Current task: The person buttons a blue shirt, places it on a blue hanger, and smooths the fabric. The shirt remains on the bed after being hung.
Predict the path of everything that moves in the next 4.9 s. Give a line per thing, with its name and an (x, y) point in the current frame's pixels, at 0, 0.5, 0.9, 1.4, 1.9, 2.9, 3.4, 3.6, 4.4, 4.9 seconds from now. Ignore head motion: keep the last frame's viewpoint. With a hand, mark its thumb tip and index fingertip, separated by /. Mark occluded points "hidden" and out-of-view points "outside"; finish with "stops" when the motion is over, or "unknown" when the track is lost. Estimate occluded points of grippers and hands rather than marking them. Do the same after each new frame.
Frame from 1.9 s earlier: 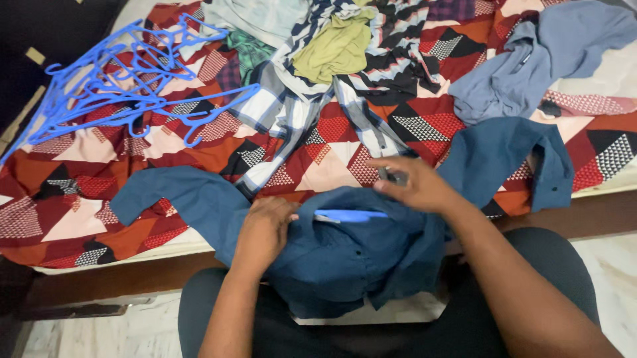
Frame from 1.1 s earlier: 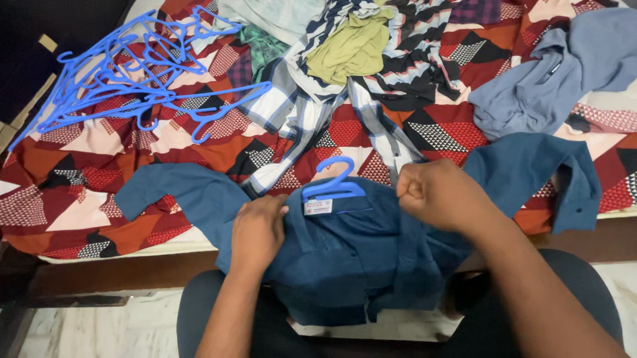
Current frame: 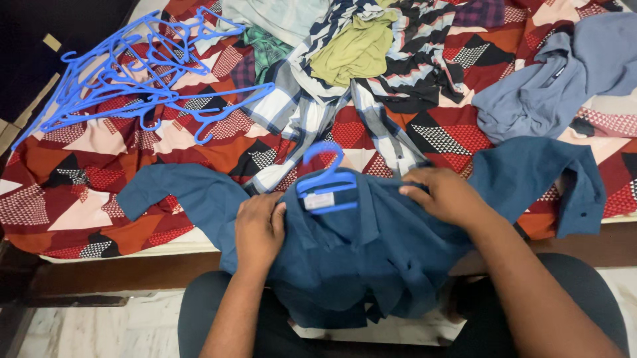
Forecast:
dark blue button-up shirt: (343, 254) (345, 225) (318, 110) (325, 118) (329, 140) (340, 156) (339, 154) (338, 144) (337, 144) (328, 149)
blue plastic hanger: (326, 180) (328, 102) outside outside (325, 5) stops
left hand: (284, 204)/(280, 194) (236, 176)/(229, 162) outside (236, 112)/(222, 88) (156, 193)/(130, 181) (243, 236)/(237, 235) (217, 240)/(216, 242) (226, 242)/(218, 239) (379, 239)/(363, 233) (320, 243)/(306, 238)
right hand: (400, 189)/(402, 174) (423, 131)/(434, 115) outside (418, 35)/(427, 6) (528, 155)/(543, 153) (460, 241)/(463, 228) (430, 238)/(444, 236) (437, 232)/(445, 228) (428, 219)/(446, 232) (425, 233)/(438, 239)

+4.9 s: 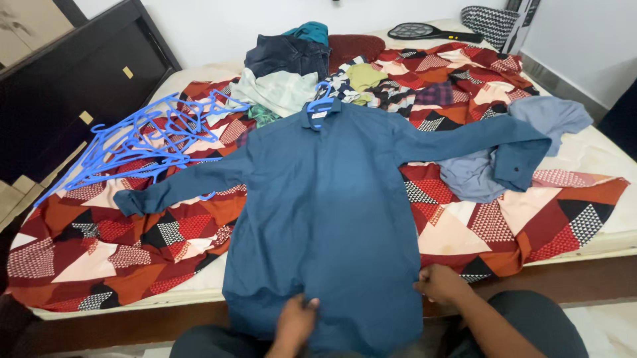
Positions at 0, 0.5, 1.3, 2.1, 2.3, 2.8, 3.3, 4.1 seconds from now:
dark blue button-up shirt: (323, 209) (322, 208) (332, 210) (328, 208) (327, 212) (330, 212) (332, 211) (346, 225)
blue plastic hanger: (320, 102) (320, 102) (320, 102) (320, 102) (320, 102) (320, 102) (320, 102) (327, 127)
left hand: (316, 294)/(302, 291) (325, 308)/(324, 300) (343, 342)/(331, 330) (233, 286)/(221, 297) (240, 275)/(227, 274) (246, 262)/(242, 270) (224, 273)/(223, 282) (248, 328)/(237, 320)
right hand: (413, 287)/(425, 292) (402, 285)/(408, 284) (421, 275)/(434, 269) (394, 253)/(401, 271) (408, 241)/(422, 247) (418, 241)/(427, 252) (449, 244)/(458, 248) (465, 286)/(473, 287)

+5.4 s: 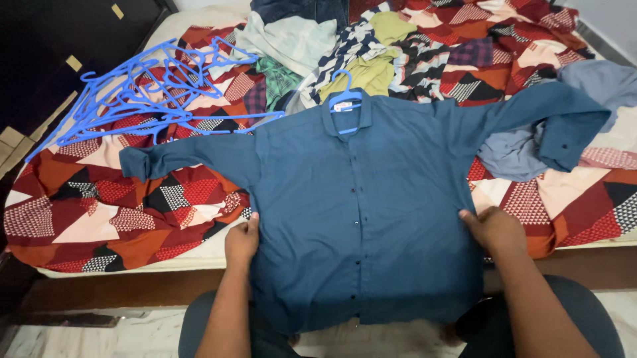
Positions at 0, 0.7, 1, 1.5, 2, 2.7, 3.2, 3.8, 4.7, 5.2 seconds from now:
dark blue button-up shirt: (358, 204) (363, 223) (362, 213) (357, 208) (353, 211) (352, 219) (353, 219) (352, 212) (352, 213) (350, 220)
blue plastic hanger: (345, 96) (351, 127) (343, 134) stops
left hand: (256, 216)/(253, 233) (258, 323)/(252, 303) (288, 250)/(280, 248) (343, 168)/(343, 163) (347, 166)/(346, 163) (345, 176)/(346, 181) (346, 175)/(346, 181) (345, 173)/(344, 180) (349, 179)/(347, 178) (345, 181)/(348, 182)
right hand: (463, 217)/(481, 230) (494, 287)/(504, 294) (467, 219)/(472, 218) (359, 164)/(356, 150) (352, 171)/(349, 164) (352, 180)/(350, 171) (347, 184)/(348, 174) (348, 182)/(349, 177) (350, 179)/(350, 172) (354, 176)/(351, 170)

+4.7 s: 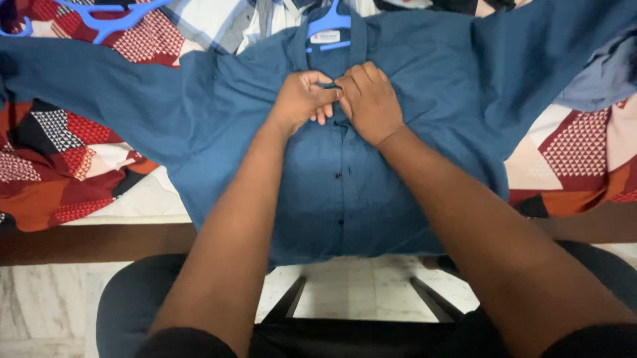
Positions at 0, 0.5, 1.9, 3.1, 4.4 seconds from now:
dark blue button-up shirt: (340, 144) (337, 156) (339, 154) (348, 175) (353, 196)
left hand: (337, 92)/(334, 89) (331, 96)/(335, 95) (322, 88)/(330, 95) (226, 204)/(211, 205) (345, 196)/(339, 187)
right hand: (339, 94)/(339, 82) (345, 91)/(341, 83) (332, 99)/(343, 75) (468, 180)/(507, 160) (354, 203)/(365, 185)

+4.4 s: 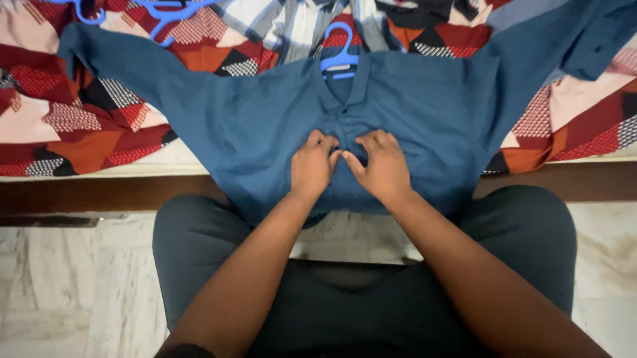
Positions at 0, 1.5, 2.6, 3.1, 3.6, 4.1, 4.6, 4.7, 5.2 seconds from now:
dark blue button-up shirt: (346, 149) (349, 154) (344, 158) stops
left hand: (339, 151)/(335, 143) (344, 165)/(348, 162) (339, 162)/(345, 153) (348, 166)/(350, 169) (340, 167)/(348, 161) (348, 168)/(348, 161) (343, 167)/(345, 155) (338, 166)/(345, 155) (337, 166)/(347, 154)
right hand: (347, 154)/(357, 138) (356, 161)/(357, 160) (348, 173)/(351, 166) (349, 172)/(353, 166) (349, 171)/(351, 164) (351, 166)/(351, 165) (350, 173)/(349, 167) (350, 173)/(350, 165) (343, 174)/(348, 165)

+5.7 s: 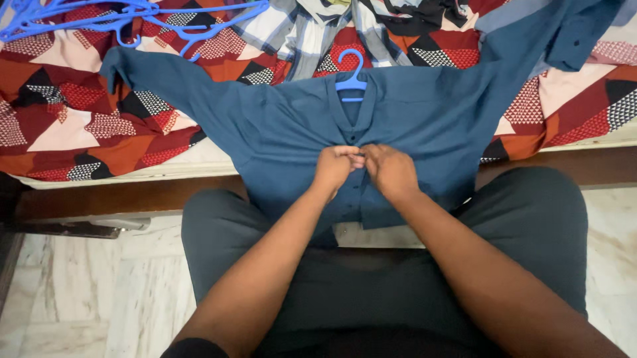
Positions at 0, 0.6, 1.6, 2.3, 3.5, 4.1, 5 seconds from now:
left hand: (352, 159)/(360, 153) (358, 147)/(359, 151) (359, 156)/(359, 146) (362, 154)/(365, 146) (349, 171)/(344, 158) (347, 161)/(343, 159) (341, 173)/(345, 163)
right hand: (366, 160)/(364, 154) (364, 165)/(362, 148) (373, 175)/(364, 147) (359, 179)/(377, 150) (376, 162)/(378, 158) (371, 162)/(379, 169) (372, 162)/(376, 161)

